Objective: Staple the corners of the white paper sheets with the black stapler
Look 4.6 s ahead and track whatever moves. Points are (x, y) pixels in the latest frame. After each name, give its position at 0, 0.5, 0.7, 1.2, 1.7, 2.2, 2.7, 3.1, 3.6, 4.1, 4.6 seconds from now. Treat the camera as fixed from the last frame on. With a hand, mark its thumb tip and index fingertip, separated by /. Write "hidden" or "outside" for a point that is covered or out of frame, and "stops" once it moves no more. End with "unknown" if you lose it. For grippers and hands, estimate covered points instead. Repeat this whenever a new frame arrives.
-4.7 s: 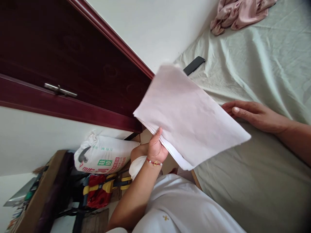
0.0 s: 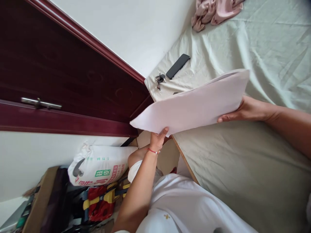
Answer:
stack of white paper sheets: (193, 107) (190, 105) (201, 130) (230, 160) (226, 143) (232, 147) (234, 150) (236, 150) (235, 145) (234, 143) (235, 138)
black stapler: (172, 101) (172, 101) (172, 101) (172, 101) (172, 101) (174, 105) (176, 110) stops
left hand: (167, 128)/(162, 118) (164, 126)/(163, 118) (162, 133)/(165, 125) (182, 138)/(179, 138) (170, 109)/(173, 118) (176, 108)/(171, 115) (181, 112)/(174, 124) (174, 118)/(175, 123) (177, 122)/(178, 126) (178, 122)/(178, 125) (172, 126)/(180, 115)
right hand: (220, 123)/(214, 115) (234, 95)/(216, 106) (245, 73)/(215, 96) (220, 115)/(207, 107) (216, 114)/(217, 119) (215, 114)/(223, 118) (218, 113)/(225, 116) (221, 108)/(221, 111) (220, 107)/(221, 111) (221, 103)/(225, 105) (224, 101)/(230, 105)

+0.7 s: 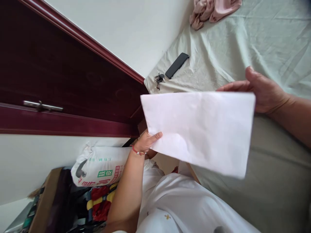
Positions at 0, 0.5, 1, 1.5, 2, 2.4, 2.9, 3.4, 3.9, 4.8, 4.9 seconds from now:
stack of white paper sheets: (202, 129) (231, 159) (227, 142) (233, 146) (235, 148) (237, 149) (235, 144) (235, 141) (235, 136) (236, 142) (239, 147)
black stapler: (172, 100) (172, 100) (172, 100) (174, 105) (176, 110) stops
left hand: (163, 133)/(165, 125) (182, 138)/(179, 138) (170, 108)/(173, 118) (176, 107)/(171, 114) (181, 112)/(174, 124) (174, 118)/(175, 122) (177, 122)/(178, 125) (178, 121)/(179, 124) (172, 125)/(180, 114) (175, 127)/(179, 115) (174, 126)/(172, 116)
right hand: (244, 70)/(215, 95) (220, 114)/(207, 106) (215, 113)/(218, 117) (215, 112)/(224, 116) (218, 111)/(225, 114) (221, 106)/(221, 110) (220, 105)/(221, 109) (221, 101)/(225, 104) (223, 99)/(230, 103) (222, 101)/(228, 105) (222, 103)/(226, 106)

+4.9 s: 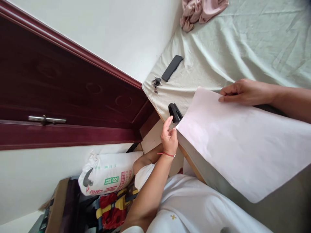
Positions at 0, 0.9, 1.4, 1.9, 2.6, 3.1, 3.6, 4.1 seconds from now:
stack of white paper sheets: (241, 142) (237, 139) (233, 139) (233, 138) (230, 136) (234, 135) stops
left hand: (174, 128)/(172, 118) (188, 135)/(185, 145) (190, 139)/(185, 147) (189, 139)/(186, 143) (188, 135)/(186, 139) (186, 136)/(184, 143) (187, 138)/(186, 141) (188, 139)/(186, 142)
right hand: (219, 100)/(224, 103) (221, 103)/(218, 103) (220, 102)/(219, 102) (220, 105)/(218, 103) (222, 101)/(218, 101) (221, 101)/(217, 99) stops

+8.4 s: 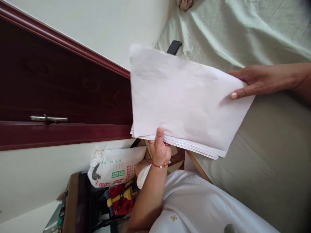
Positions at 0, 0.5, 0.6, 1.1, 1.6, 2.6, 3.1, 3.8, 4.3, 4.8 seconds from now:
stack of white paper sheets: (187, 104) (180, 95) (178, 92) (192, 80) (205, 77) (196, 79) (214, 79) (212, 76) (185, 97) (232, 149)
left hand: (161, 127)/(155, 121) (147, 116)/(152, 108) (146, 113)/(151, 105) (160, 121)/(152, 113) (166, 120)/(158, 110) (172, 126)/(166, 116) unknown
right hand: (228, 99)/(212, 87) (235, 94)/(216, 92) (235, 95)/(218, 93) (235, 81)/(228, 77) (229, 94)/(218, 82) (229, 93)/(224, 89) (231, 96)/(219, 88) (228, 99)/(213, 85) (242, 49)/(221, 77) (231, 91)/(214, 92)

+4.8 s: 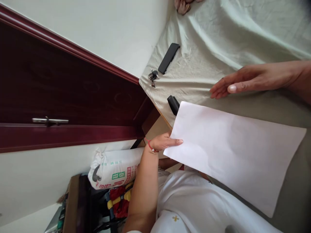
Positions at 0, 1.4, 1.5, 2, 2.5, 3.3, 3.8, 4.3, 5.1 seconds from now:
stack of white paper sheets: (231, 149) (243, 130) (243, 129) (243, 127) (243, 124) (245, 124) (244, 124) (243, 123) (236, 121)
left hand: (184, 142)/(186, 140) (183, 119)/(177, 118) (181, 118)/(176, 117) (176, 120)/(180, 111) (176, 121)/(182, 111) (178, 115)/(180, 112) (177, 112)/(180, 110) (177, 120)/(183, 111) (183, 130)/(189, 135)
right hand: (228, 92)/(212, 93) (222, 89)/(228, 91) (222, 88)/(227, 90) (226, 86)/(229, 88) (227, 85)/(230, 87) (228, 84)/(231, 86) (228, 83)/(230, 86) (226, 84)/(229, 87) (226, 86)/(229, 89)

